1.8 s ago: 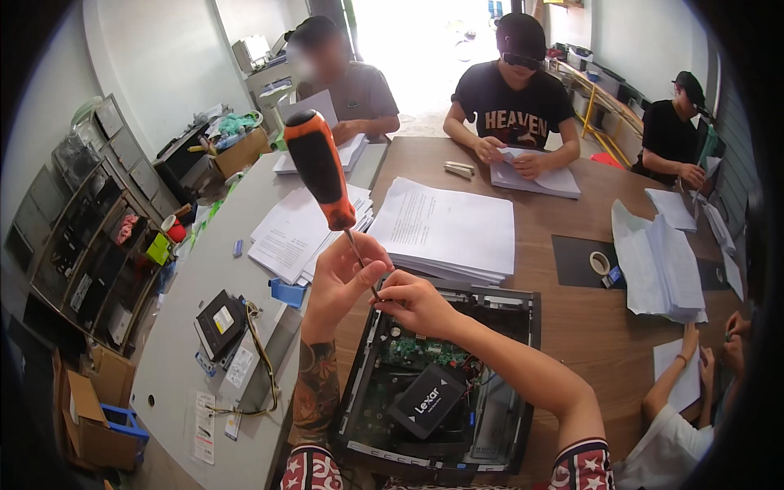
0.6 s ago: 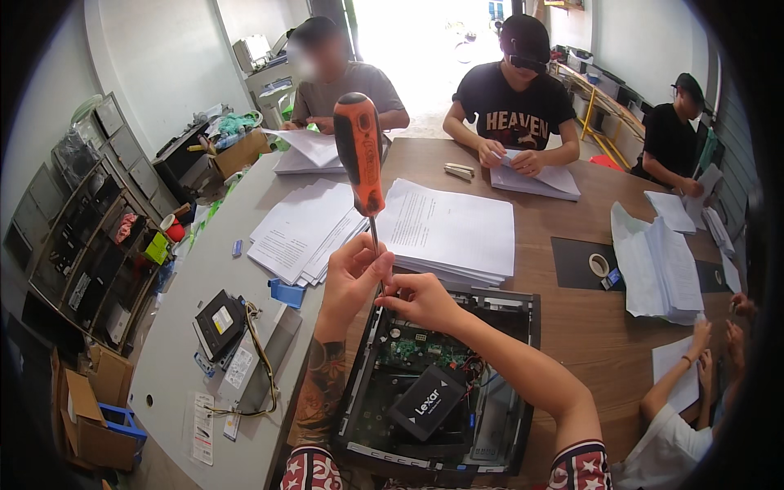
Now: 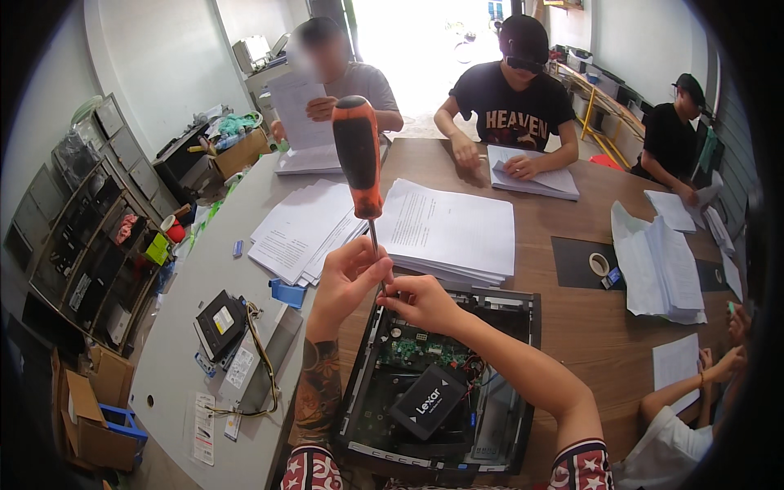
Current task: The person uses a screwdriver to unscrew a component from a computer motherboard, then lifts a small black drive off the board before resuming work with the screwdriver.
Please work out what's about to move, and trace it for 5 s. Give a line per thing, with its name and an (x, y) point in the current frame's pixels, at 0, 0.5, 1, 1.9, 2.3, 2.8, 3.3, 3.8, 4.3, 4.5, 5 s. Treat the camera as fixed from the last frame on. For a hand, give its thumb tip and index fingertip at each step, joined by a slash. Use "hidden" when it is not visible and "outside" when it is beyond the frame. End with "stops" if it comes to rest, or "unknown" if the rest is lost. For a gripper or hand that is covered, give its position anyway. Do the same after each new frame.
orange and black screwdriver: (368, 206) (365, 206) (362, 207) (355, 210) (351, 207) (355, 203) (362, 207) (356, 220) (363, 204) (365, 207) (368, 196)
left hand: (389, 262)/(383, 264) (377, 272)/(387, 263) (378, 272)/(381, 265) (386, 276)/(367, 267) (376, 274)/(373, 264) (372, 268)/(384, 257) (380, 273)/(378, 262) (382, 276)/(375, 265) (377, 265)/(383, 255) (384, 266)/(376, 259) (380, 263)/(388, 248)

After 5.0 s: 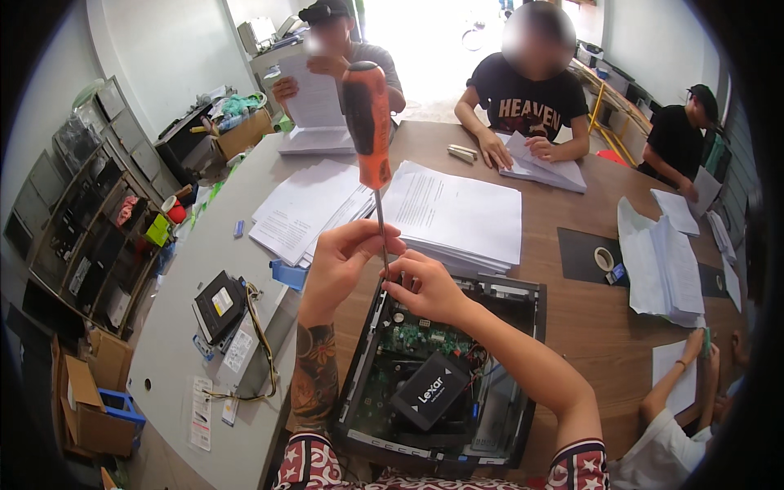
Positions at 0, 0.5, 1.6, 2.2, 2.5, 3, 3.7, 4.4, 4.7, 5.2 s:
orange and black screwdriver: (375, 176) (367, 182) (359, 195) (386, 184) (373, 190) (369, 191) (387, 195) (383, 199) (381, 203) (389, 204)
left hand: (386, 246)/(395, 231) (396, 246)/(379, 236) (390, 253)/(387, 244) (392, 245)/(388, 232) (389, 248)/(382, 236) (391, 248)/(377, 238) (394, 251)/(390, 245) stops
right hand: (386, 288)/(384, 277) (383, 293)/(385, 280) (385, 289)/(384, 281) (382, 287)/(396, 283) (380, 291)/(395, 286) (381, 291)/(387, 284) (382, 292)/(397, 286) stops

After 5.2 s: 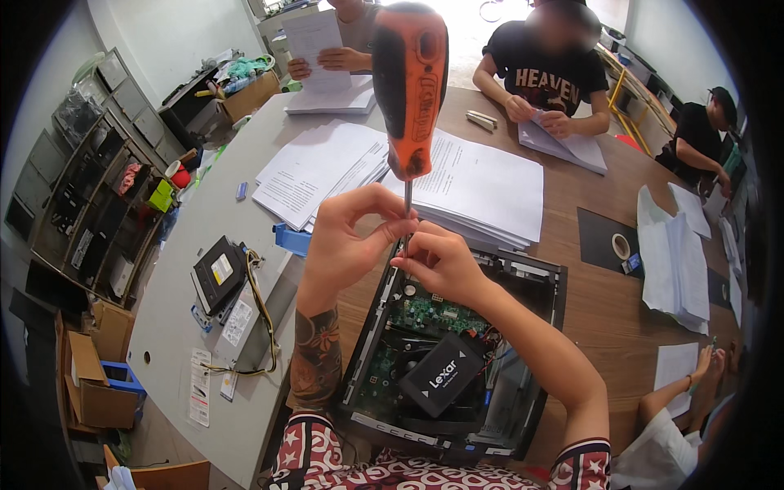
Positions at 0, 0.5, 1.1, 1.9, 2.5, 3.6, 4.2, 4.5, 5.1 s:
orange and black screwdriver: (409, 167) (409, 167) (410, 168) (411, 167) (411, 169) (411, 170) (416, 160) (427, 146) (414, 138)
left hand: (409, 227)/(404, 217) (409, 229)/(403, 216) (411, 228)/(403, 220) (411, 228)/(406, 220) (411, 229)/(402, 222) (413, 231)/(401, 224) (412, 221)/(407, 214) (411, 213)/(418, 201) (397, 205)/(415, 196)

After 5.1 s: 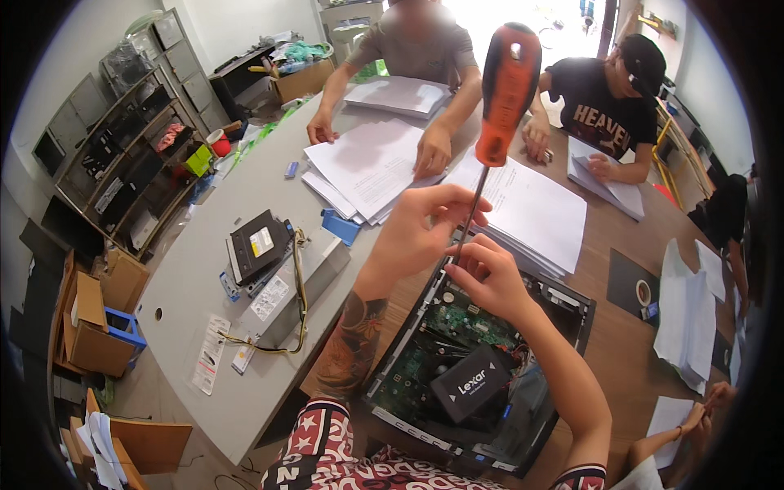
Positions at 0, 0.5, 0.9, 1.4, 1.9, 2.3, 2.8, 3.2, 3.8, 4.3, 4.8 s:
orange and black screwdriver: (491, 154) (469, 158) (465, 158) (444, 154) (438, 146) (459, 158) (455, 136) (501, 146) (484, 149) (464, 145) (470, 145)
left hand: (464, 213)/(482, 208) (461, 219)/(478, 209) (483, 230)/(465, 209) (464, 225)/(458, 206) (473, 236)/(464, 191) (477, 226)/(474, 190) (474, 233)/(463, 188) (472, 226)/(483, 201) (476, 234)/(462, 207) (473, 228)/(456, 214) (471, 226)/(471, 214)

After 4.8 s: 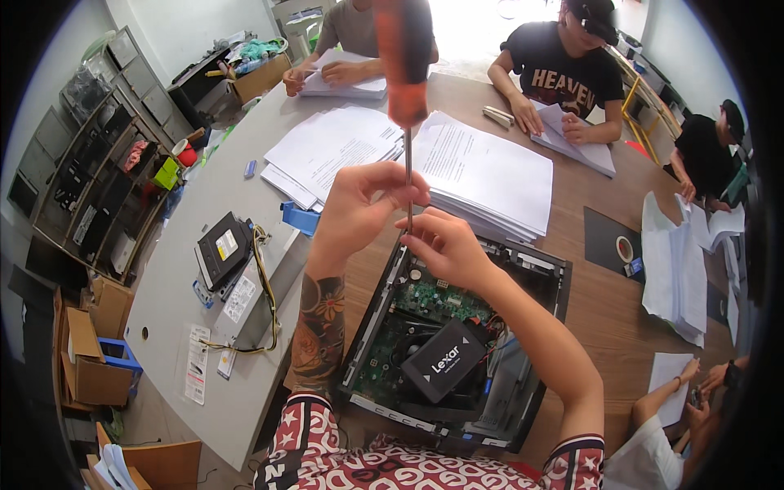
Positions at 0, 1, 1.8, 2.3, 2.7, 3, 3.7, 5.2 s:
orange and black screwdriver: (408, 115) (411, 119) (389, 126) (387, 136) (384, 142) (384, 139) (401, 139) (394, 136)
left hand: (420, 199)/(419, 186) (416, 186)/(418, 169) (403, 183)/(390, 179) (400, 185)/(380, 191) (411, 201)/(395, 191) (413, 202)/(403, 187) (414, 202)/(412, 185) (416, 198)/(416, 182)

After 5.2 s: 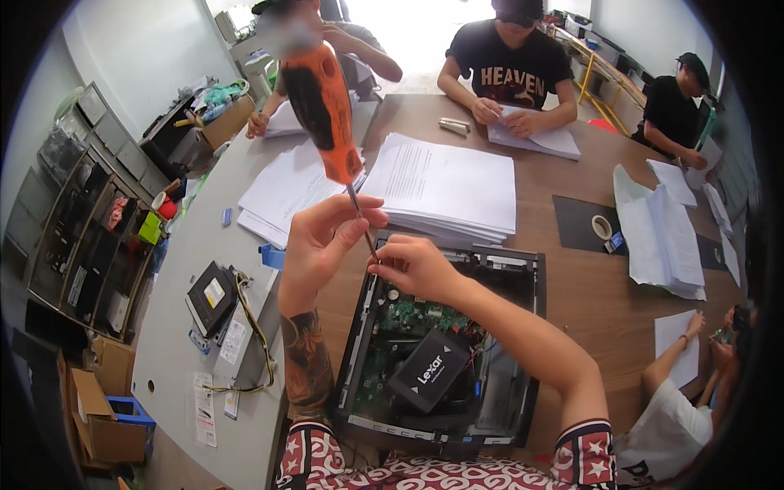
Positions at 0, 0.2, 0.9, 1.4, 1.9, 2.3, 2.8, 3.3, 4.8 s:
orange and black screwdriver: (344, 170) (346, 158) (368, 152) (365, 226) (379, 159) (396, 177) (395, 178) (383, 170) (391, 163)
black Lexar SSD drive: (429, 370) (429, 370) (433, 373) (425, 367) (428, 369) (425, 369) (417, 375) (494, 294) (398, 285)
left hand: (374, 224)/(372, 209) (374, 217)/(369, 210) (392, 210)/(374, 210) (383, 205)/(369, 204) (400, 212)/(385, 209) (412, 211)/(398, 208) (411, 211)/(396, 206) (404, 215)/(389, 211) (408, 209)/(392, 207)
right hand: (372, 273)/(376, 265) (375, 271)/(381, 263) (454, 389)/(412, 350) (459, 388)/(431, 330) (444, 393)/(409, 339) (437, 389)/(415, 331) (432, 388)/(408, 334) (476, 316)/(477, 275) (430, 392)/(398, 325)

